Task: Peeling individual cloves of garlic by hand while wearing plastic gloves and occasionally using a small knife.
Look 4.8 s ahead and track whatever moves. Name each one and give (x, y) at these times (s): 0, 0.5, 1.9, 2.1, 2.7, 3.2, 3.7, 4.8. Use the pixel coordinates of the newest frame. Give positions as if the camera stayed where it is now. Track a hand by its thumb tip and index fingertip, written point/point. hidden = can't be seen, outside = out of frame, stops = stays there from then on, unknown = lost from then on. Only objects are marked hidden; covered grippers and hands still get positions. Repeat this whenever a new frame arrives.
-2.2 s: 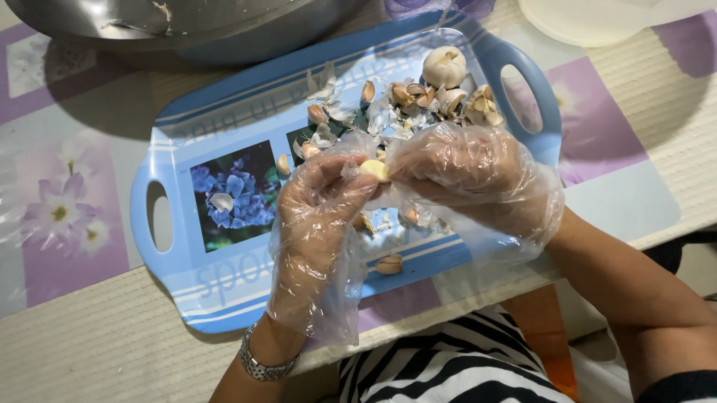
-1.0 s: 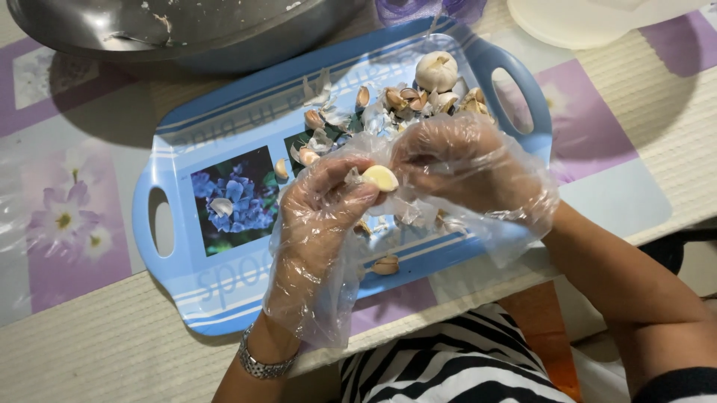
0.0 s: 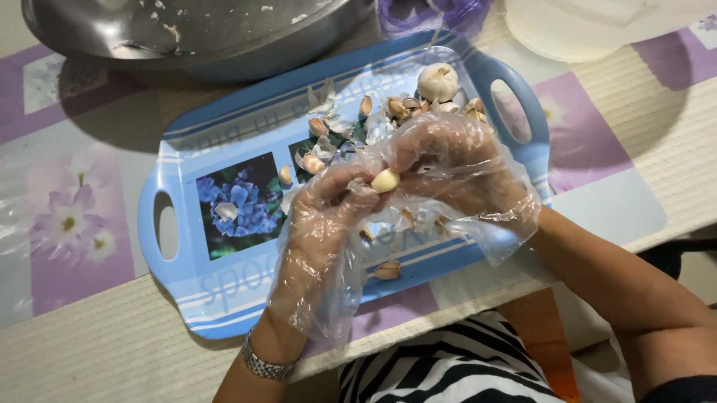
small knife with dark green handle: hidden hidden (403, 145) (400, 124) (335, 180) (331, 185) (324, 202) (325, 203)
garlic clove with tan skin: hidden hidden hidden (381, 161) hidden hidden (332, 151) (345, 167)
left hand: (377, 196)/(375, 176) (365, 192)/(372, 177) (349, 204)/(360, 164) (391, 160)/(382, 157) (345, 159)/(351, 156) (361, 169)/(362, 164) (331, 166)/(321, 137) (351, 186)/(340, 148)
right hand: (397, 190)/(394, 164) (388, 184)/(389, 171) (427, 165)/(433, 161) (410, 160)/(414, 151) (371, 191)/(350, 144) (385, 180)/(357, 138) (372, 195)/(346, 149) (374, 204)/(350, 159)

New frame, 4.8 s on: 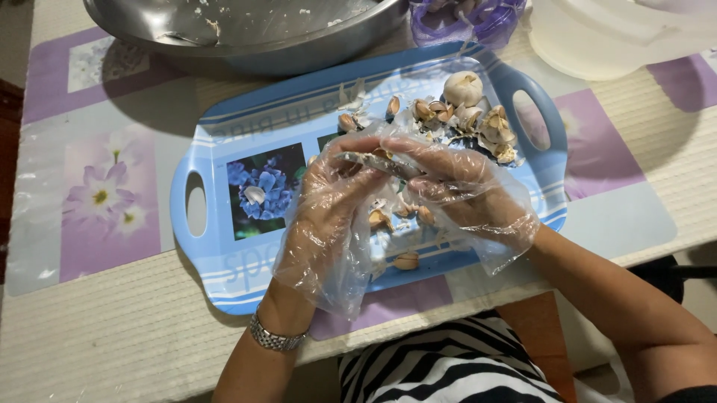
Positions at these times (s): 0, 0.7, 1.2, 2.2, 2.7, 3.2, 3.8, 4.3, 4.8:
small knife with dark green handle: (387, 165) (389, 170) hidden hidden (412, 138) stops
garlic clove with tan skin: (381, 153) (390, 161) (403, 149) (403, 167) (409, 174) (414, 177) (410, 176) (412, 174) (406, 182)
left hand: (385, 171)/(377, 136) (397, 176)/(391, 153) (408, 170)/(396, 151) (412, 171)/(394, 154) (424, 183)/(408, 164) (407, 188)/(410, 163) (403, 179)/(400, 162) (420, 189)/(411, 166) (417, 181)/(407, 162)
right hand: (405, 189)/(388, 145) (411, 190)/(402, 157) (420, 164)/(397, 142) (423, 169)/(422, 165) (408, 187)/(421, 171) (437, 150)/(434, 137) (428, 183)/(414, 164) (430, 182)/(419, 166) (411, 176)/(412, 170)

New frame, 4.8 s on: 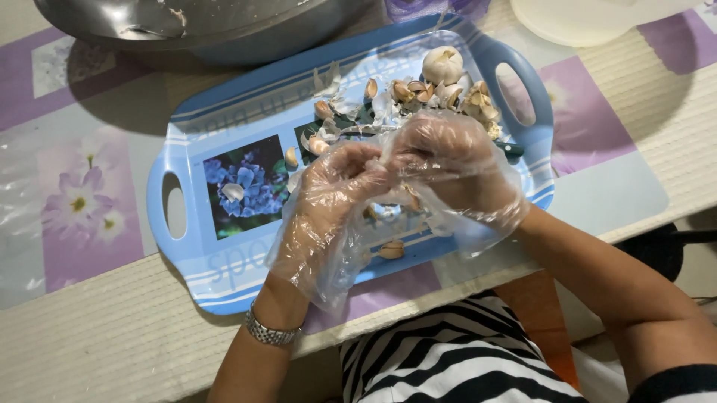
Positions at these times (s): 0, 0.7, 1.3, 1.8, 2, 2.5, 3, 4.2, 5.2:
garlic clove with tan skin: (384, 172) (377, 183) (376, 169) (371, 157) (373, 159) (374, 161) (387, 164) (382, 165) (387, 171)
left hand: (394, 171)/(385, 151) (391, 188)/(379, 156) (374, 172)/(387, 149) (368, 158)/(379, 135) (373, 159)/(382, 141) (374, 159)/(381, 141) (386, 168)/(394, 140) (382, 169)/(386, 143) (390, 178)/(390, 160)
right hand: (390, 165)/(389, 159) (388, 167)/(387, 179) (416, 118)/(410, 130) (382, 166)/(376, 151) (398, 156)/(384, 155) (424, 159)/(390, 162) (404, 146)/(400, 158) (410, 163)/(409, 171) (415, 143)/(413, 137)

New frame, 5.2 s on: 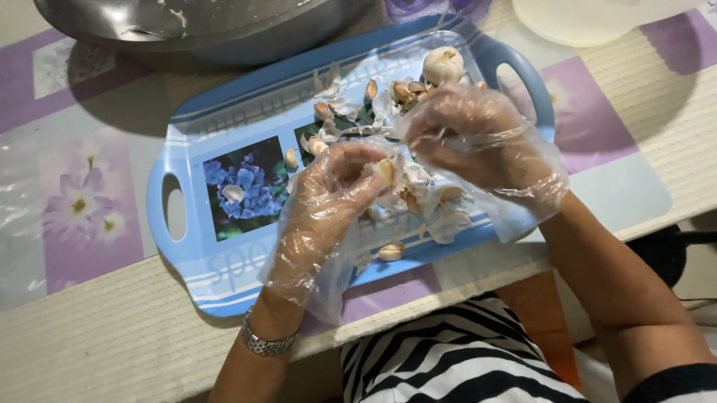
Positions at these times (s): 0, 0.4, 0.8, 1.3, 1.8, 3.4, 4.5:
left hand: (388, 178)/(388, 161) (397, 172)/(396, 161) (398, 176)/(398, 164) (396, 171)/(392, 151) (368, 166)/(379, 150) (382, 175)/(391, 161) (375, 156)/(381, 164)
right hand: (413, 143)/(410, 137) (401, 161)/(398, 159) (400, 162)/(403, 174) (405, 170)/(395, 176) (407, 169)/(397, 168) (457, 111)/(433, 109) (400, 171)/(382, 152)

